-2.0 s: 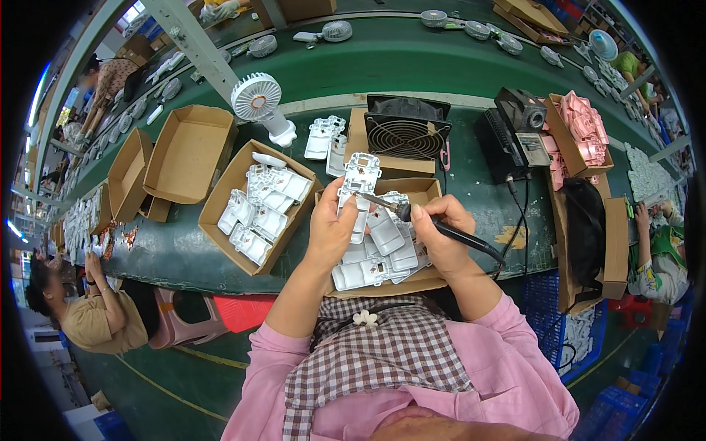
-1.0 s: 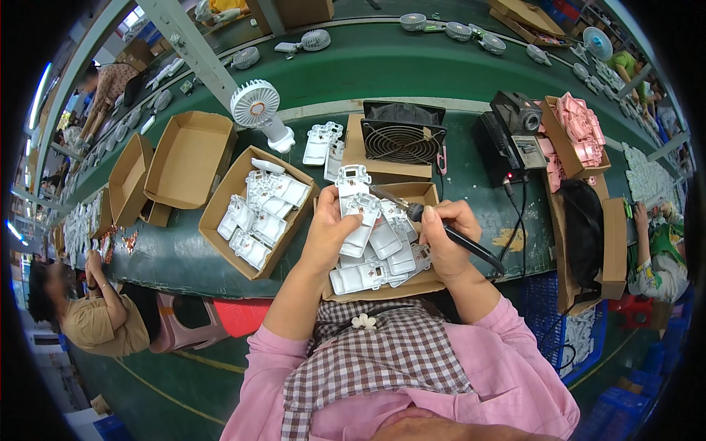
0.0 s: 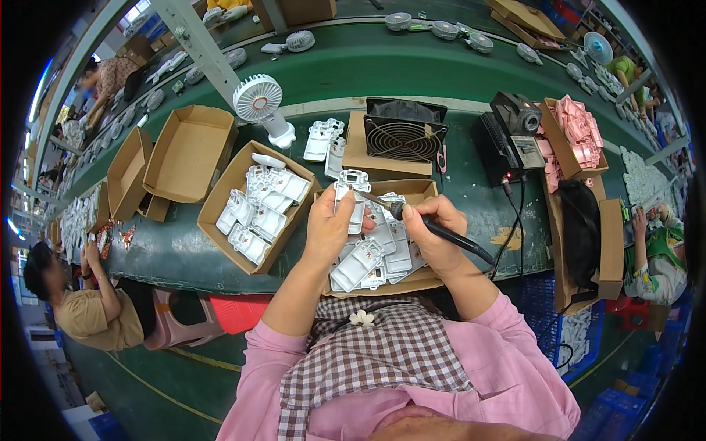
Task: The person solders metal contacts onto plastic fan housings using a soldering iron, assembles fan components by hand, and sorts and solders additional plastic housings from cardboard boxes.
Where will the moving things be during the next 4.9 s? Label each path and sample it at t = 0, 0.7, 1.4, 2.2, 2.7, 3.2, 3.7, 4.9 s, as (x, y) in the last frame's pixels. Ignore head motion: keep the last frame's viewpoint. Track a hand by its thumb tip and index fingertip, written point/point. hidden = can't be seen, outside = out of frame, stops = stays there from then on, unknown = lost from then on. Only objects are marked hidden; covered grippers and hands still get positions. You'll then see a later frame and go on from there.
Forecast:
black soldering iron: (422, 222) (423, 220) (441, 218) (446, 217) (445, 217) (448, 217) (445, 216) (440, 220)
cardboard box of white housings: (258, 206) (258, 206) (258, 206) (258, 206) (258, 206) (258, 206) (242, 222) (232, 238)
small bunch of white plastic housings: (351, 198) (355, 200) (363, 203) (343, 233) stops
left hand: (350, 192)/(359, 193) (356, 195)/(364, 195) (370, 199)/(374, 196) (326, 235)/(324, 217) outside (287, 252)/(274, 227) (229, 283)/(233, 269) (212, 253)/(195, 242)
right hand: (403, 211)/(413, 214) (406, 211)/(413, 212) (430, 204)/(439, 211) (437, 204)/(444, 209) (437, 205)/(444, 210) (439, 206)/(448, 209) (438, 205)/(446, 208) (436, 206)/(441, 214)

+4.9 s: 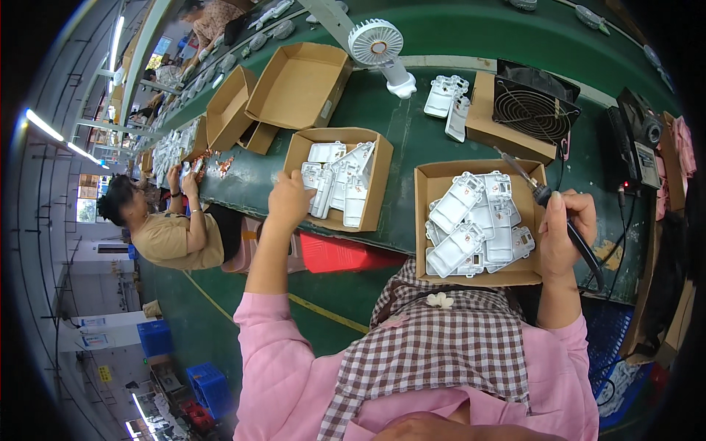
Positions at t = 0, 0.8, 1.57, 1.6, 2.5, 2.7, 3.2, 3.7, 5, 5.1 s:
black soldering iron: (556, 212) (557, 211) (558, 211) (558, 211) (560, 212) (560, 212) (561, 214) (563, 217) (540, 209) (541, 209)
cardboard box of white housings: (335, 180) (335, 178) (335, 178) (335, 178) (335, 178) (344, 186) (364, 167) (365, 141) stops
stack of white plastic housings: (317, 185) (299, 186) (327, 189) (327, 188) (353, 235) (370, 244) (367, 230) (355, 183) (462, 155) (462, 155)
left hand: (311, 191)/(295, 178) (299, 186)/(296, 175) (333, 201)/(311, 189) (333, 202)/(312, 189) (362, 244)/(347, 218) (381, 256)/(363, 223) (377, 248)/(370, 209) (368, 192)/(365, 165) (477, 171)/(465, 148) (478, 172)/(465, 148)
right hand: (556, 195)/(558, 206) (555, 192)/(558, 205) (553, 193)/(559, 203) (554, 193)/(559, 203) (558, 192)/(562, 204) (558, 192)/(562, 205) (557, 196)/(563, 207) (560, 202)/(565, 208) (529, 198)/(536, 201) (529, 197)/(536, 202)

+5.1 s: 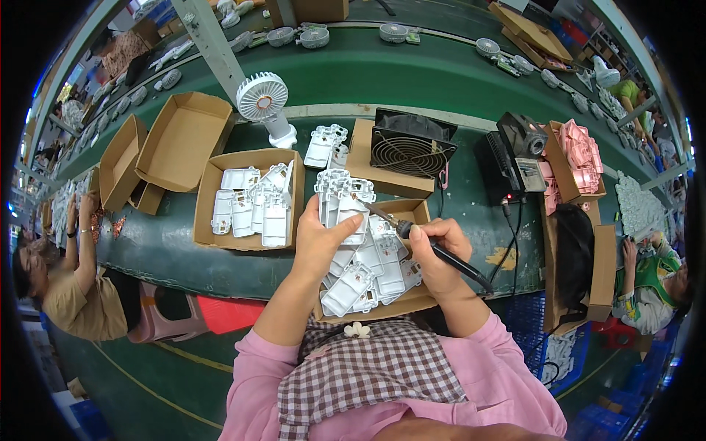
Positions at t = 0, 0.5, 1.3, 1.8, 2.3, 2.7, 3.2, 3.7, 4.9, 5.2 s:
black soldering iron: (425, 240) (423, 239) (423, 238) (440, 243) (437, 246) (428, 243) (424, 243) (426, 242) (436, 245) (434, 245)
stack of white plastic housings: (343, 203) (344, 203) (346, 204) (351, 207) (345, 204) (341, 202) (342, 203) (342, 203) (354, 213) (348, 207)
left hand: (360, 217)/(345, 196) (360, 217)/(345, 196) (362, 219)/(347, 197) (367, 224)/(352, 197) (356, 213)/(346, 198) (348, 211)/(340, 195) (349, 212)/(342, 196) (349, 213)/(343, 198) (352, 207)/(356, 202) (347, 205)/(351, 203)
right hand: (412, 233)/(419, 235) (410, 231)/(419, 234) (408, 232)/(415, 232) (431, 235)/(436, 236) (428, 239)/(434, 238) (415, 232)/(423, 237) (412, 230)/(419, 238) (413, 229)/(420, 237) (428, 233)/(434, 240) (424, 233)/(432, 239)

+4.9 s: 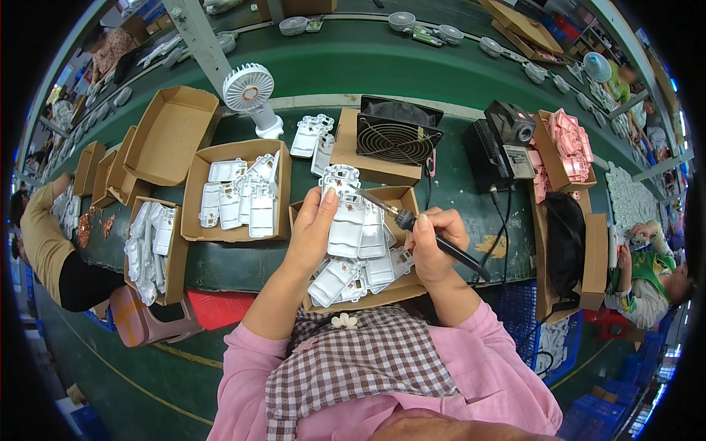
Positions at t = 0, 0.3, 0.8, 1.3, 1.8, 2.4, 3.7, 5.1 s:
black soldering iron: (424, 232) (422, 231) (414, 229) stops
left hand: (338, 195)/(342, 191) (334, 193)/(337, 192) (335, 199)/(328, 196) (336, 201)/(328, 197) (338, 202)/(331, 198) (341, 205)/(333, 196) (333, 199)/(341, 198) (338, 206)/(344, 202)
right hand: (416, 219)/(422, 226) (411, 219)/(420, 225) (399, 218)/(408, 224) (396, 217)/(405, 222) (400, 216)/(409, 222) (402, 214)/(409, 223) (393, 221)/(404, 226) (395, 220)/(404, 224)

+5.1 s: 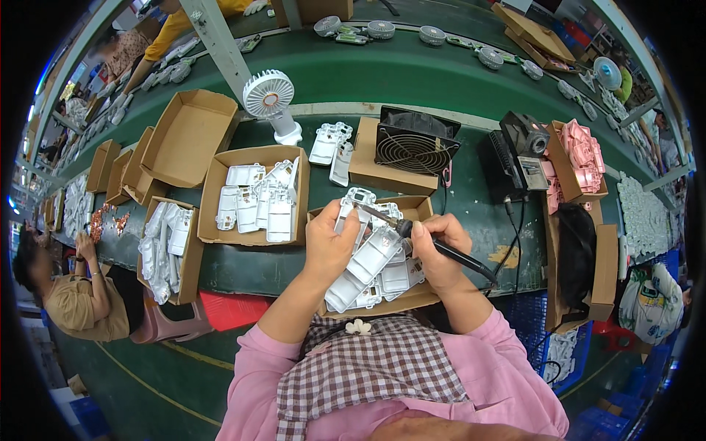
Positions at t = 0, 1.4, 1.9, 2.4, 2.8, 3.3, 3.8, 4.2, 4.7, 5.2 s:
black soldering iron: (426, 239) (441, 239) (440, 237) (441, 238) (440, 237) (442, 234) (445, 233) (448, 235) (458, 236) (458, 236)
stack of white plastic housings: (353, 215) (338, 234) (338, 234) (338, 234) (338, 234) (338, 234) (338, 234) (338, 234) (338, 234) hidden
stack of white plastic housings: hidden (275, 190) (271, 182) (251, 172) (253, 181) (252, 178) (225, 169) (226, 186) (299, 197) (337, 206)
left hand: (356, 213)/(362, 210) (281, 220)/(256, 181) (267, 188)/(265, 167) (244, 182)/(249, 160) (242, 192)/(245, 166) (245, 190)/(241, 167) (234, 174)/(227, 158) (232, 192)/(238, 168) (315, 212)/(312, 184) (354, 214)/(336, 187)
right hand: (411, 229)/(420, 233) (431, 224)/(439, 231) (429, 223)/(437, 230) (430, 224)/(438, 230) (432, 224)/(440, 231) (436, 217)/(442, 227) (439, 216)/(442, 226) (443, 216)/(445, 227) (454, 218)/(455, 225) (458, 217)/(457, 222)

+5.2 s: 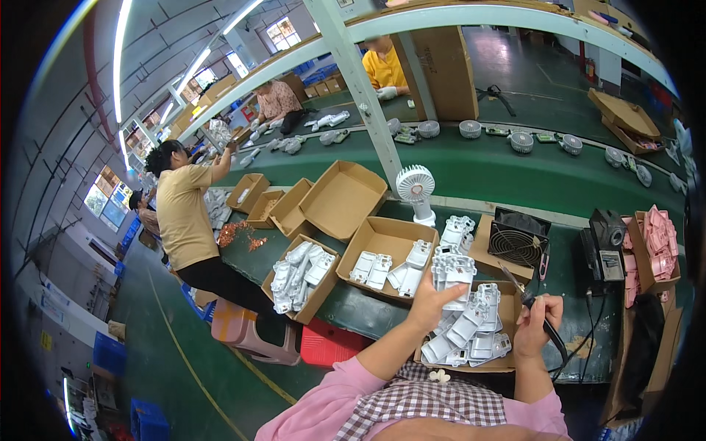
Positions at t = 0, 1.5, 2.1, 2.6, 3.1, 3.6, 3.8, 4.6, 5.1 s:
black soldering iron: (538, 315) (530, 319) (518, 316) (514, 316) (513, 315) (515, 315) (514, 315) (533, 321) (518, 317)
stack of white plastic housings: (452, 280) (465, 284) (457, 279) (457, 278) (458, 278) (459, 280) (460, 280) (474, 286) (457, 281)
left hand: (464, 287)/(455, 266) (473, 295)/(461, 270) (468, 290)/(458, 274) (469, 291)/(460, 272) (469, 290)/(460, 272) (469, 292)/(461, 273) (469, 294)/(462, 274) (484, 304)/(469, 271) (460, 286)/(451, 268)
right hand: (540, 299)/(539, 304) (529, 304)/(531, 309) (508, 307)/(514, 310) (504, 307)/(510, 311) (504, 306)/(510, 310) (507, 305)/(512, 309) (506, 306)/(511, 310) (534, 308)/(534, 311) (509, 308)/(513, 312)

